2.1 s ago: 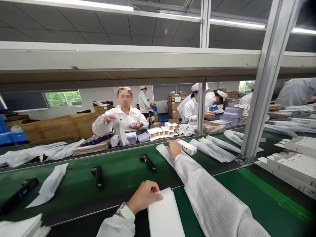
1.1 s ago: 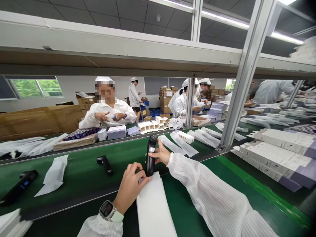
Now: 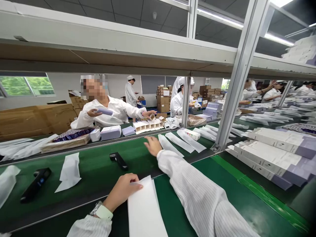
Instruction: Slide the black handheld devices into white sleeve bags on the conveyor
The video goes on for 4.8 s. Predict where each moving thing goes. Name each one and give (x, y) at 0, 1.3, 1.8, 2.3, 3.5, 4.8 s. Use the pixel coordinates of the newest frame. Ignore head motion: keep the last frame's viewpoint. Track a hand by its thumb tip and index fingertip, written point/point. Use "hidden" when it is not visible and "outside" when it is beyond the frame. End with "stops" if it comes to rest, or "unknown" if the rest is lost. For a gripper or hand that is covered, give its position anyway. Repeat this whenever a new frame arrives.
black handheld device: (119, 161) (136, 162) hidden hidden hidden hidden
black handheld device: (36, 184) (36, 184) hidden hidden (133, 160) hidden
white sleeve bag: (146, 209) (148, 211) (154, 186) (163, 152) (188, 146) (188, 146)
white sleeve bag: hidden hidden hidden hidden (142, 236) (144, 156)
left hand: (143, 184)/(139, 189) (141, 167)/(135, 176) (135, 158)/(133, 160) unknown
right hand: (144, 145)/(144, 140) (139, 156)/(139, 158) (139, 158)/(142, 160) (156, 138)/(158, 134) (136, 160)/(143, 137) (145, 139)/(143, 138)

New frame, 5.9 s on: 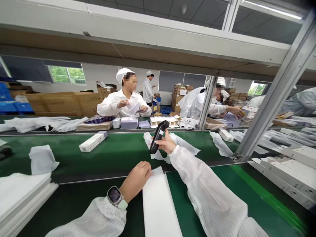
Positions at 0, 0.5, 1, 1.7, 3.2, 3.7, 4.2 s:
black handheld device: (159, 137) (156, 154) hidden hidden hidden hidden hidden
white sleeve bag: (159, 204) (163, 207) (156, 185) (157, 157) (203, 167) stops
bunch of white sleeve bags: hidden hidden hidden hidden outside (11, 209) (100, 181)
left hand: (152, 171)/(151, 175) (156, 169)/(149, 175) (148, 157)/(148, 153) (152, 176)/(151, 170) unknown
right hand: (155, 141)/(162, 126) (154, 152)/(157, 143) (156, 146)/(155, 149) (160, 140)/(160, 134) (169, 147)/(166, 144) (169, 148)/(166, 145) (142, 158)/(132, 169)

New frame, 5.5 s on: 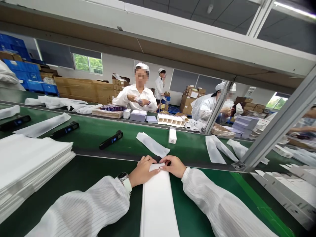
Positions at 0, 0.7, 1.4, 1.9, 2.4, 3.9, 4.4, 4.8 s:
black handheld device: (111, 140) (111, 140) (147, 137) (175, 134) hidden hidden hidden hidden
black handheld device: (65, 130) (65, 130) (65, 130) (65, 130) (65, 130) (128, 133) (171, 138) (167, 140)
bunch of white sleeve bags: (158, 201) (155, 190) (158, 188) stops
white sleeve bag: hidden hidden (157, 187) (164, 192) (150, 167) (213, 144) stops
left hand: (162, 167)/(160, 164) (161, 166)/(156, 170) (159, 159)/(156, 164) (161, 154)/(157, 159) unknown
right hand: (161, 166)/(160, 162) (167, 167)/(170, 169) (148, 137)/(150, 131) (170, 130)/(175, 122) (171, 126)/(161, 134) (123, 139)/(127, 137) (170, 136)/(177, 128) (167, 135)/(173, 127)

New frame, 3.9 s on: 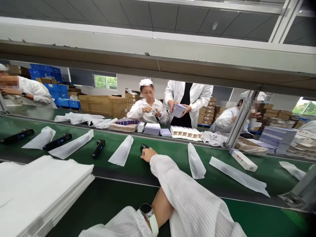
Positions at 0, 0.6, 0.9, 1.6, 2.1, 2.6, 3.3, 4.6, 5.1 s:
black handheld device: (144, 150) (197, 160) (192, 164) (184, 169) hidden hidden hidden hidden hidden
black handheld device: (99, 148) (99, 148) (99, 148) (99, 148) (99, 148) (99, 148) (159, 152) (242, 197) hidden
white sleeve bag: hidden outside outside (215, 232) (211, 216) (193, 163) (247, 174) stops
white sleeve bag: hidden hidden hidden hidden hidden (187, 218) (178, 219) outside (201, 219)
left hand: (184, 193)/(186, 189) (181, 192)/(183, 189) (182, 193)/(181, 196) (188, 184)/(180, 189) (183, 152)/(181, 153) (183, 197)/(179, 197) (177, 187)/(179, 188) (192, 174)/(187, 181) (187, 156)/(182, 152)
right hand: (140, 157)/(143, 155) (195, 157)/(199, 146) (193, 158)/(196, 146) (184, 163)/(184, 163) (191, 188)/(176, 173) (188, 153)/(190, 145) (159, 154)/(161, 148) (190, 160)/(186, 167) (192, 195)/(176, 174)

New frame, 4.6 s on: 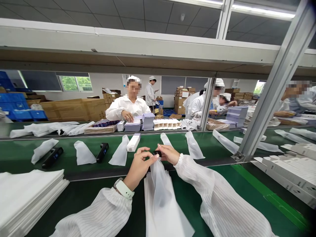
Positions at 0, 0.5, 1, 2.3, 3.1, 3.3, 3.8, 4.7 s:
black handheld device: (102, 152) (102, 152) (102, 152) (165, 149) hidden hidden hidden hidden
black handheld device: (52, 157) (52, 157) (52, 157) (52, 157) (52, 157) (52, 157) (52, 157) (137, 138)
white sleeve bag: (164, 197) (149, 182) (163, 148) (201, 143) stops
white sleeve bag: hidden hidden (161, 201) (163, 212) (171, 198) (163, 187) (161, 141) (198, 147)
left hand: (158, 156)/(155, 163) (149, 142)/(147, 140) (158, 174)/(159, 175) (158, 172)/(159, 174) (163, 150)/(157, 159) (164, 139)/(158, 150) (159, 175)/(156, 176) (156, 171)/(156, 174)
right hand: (158, 145)/(157, 152) (154, 171)/(146, 159) (164, 143)/(167, 138) (166, 148)/(171, 134) (167, 141)/(158, 154) (177, 146)/(158, 145) (161, 137)/(162, 135) (143, 142)/(146, 139)

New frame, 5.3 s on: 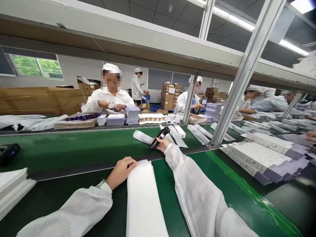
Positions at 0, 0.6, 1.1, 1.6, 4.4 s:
black handheld device: (159, 139) (157, 141) (148, 143) (141, 146) hidden
white sleeve bag: (144, 199) (144, 194) (145, 196) (145, 194) (176, 138)
left hand: (139, 162)/(139, 166) (139, 166)/(138, 168) (139, 167)/(135, 168) (141, 165)/(135, 169) (142, 162)/(146, 162)
right hand: (156, 139)/(159, 133) (152, 132)/(155, 131) (147, 132)/(152, 130) (139, 136)/(143, 134) (154, 226)/outside

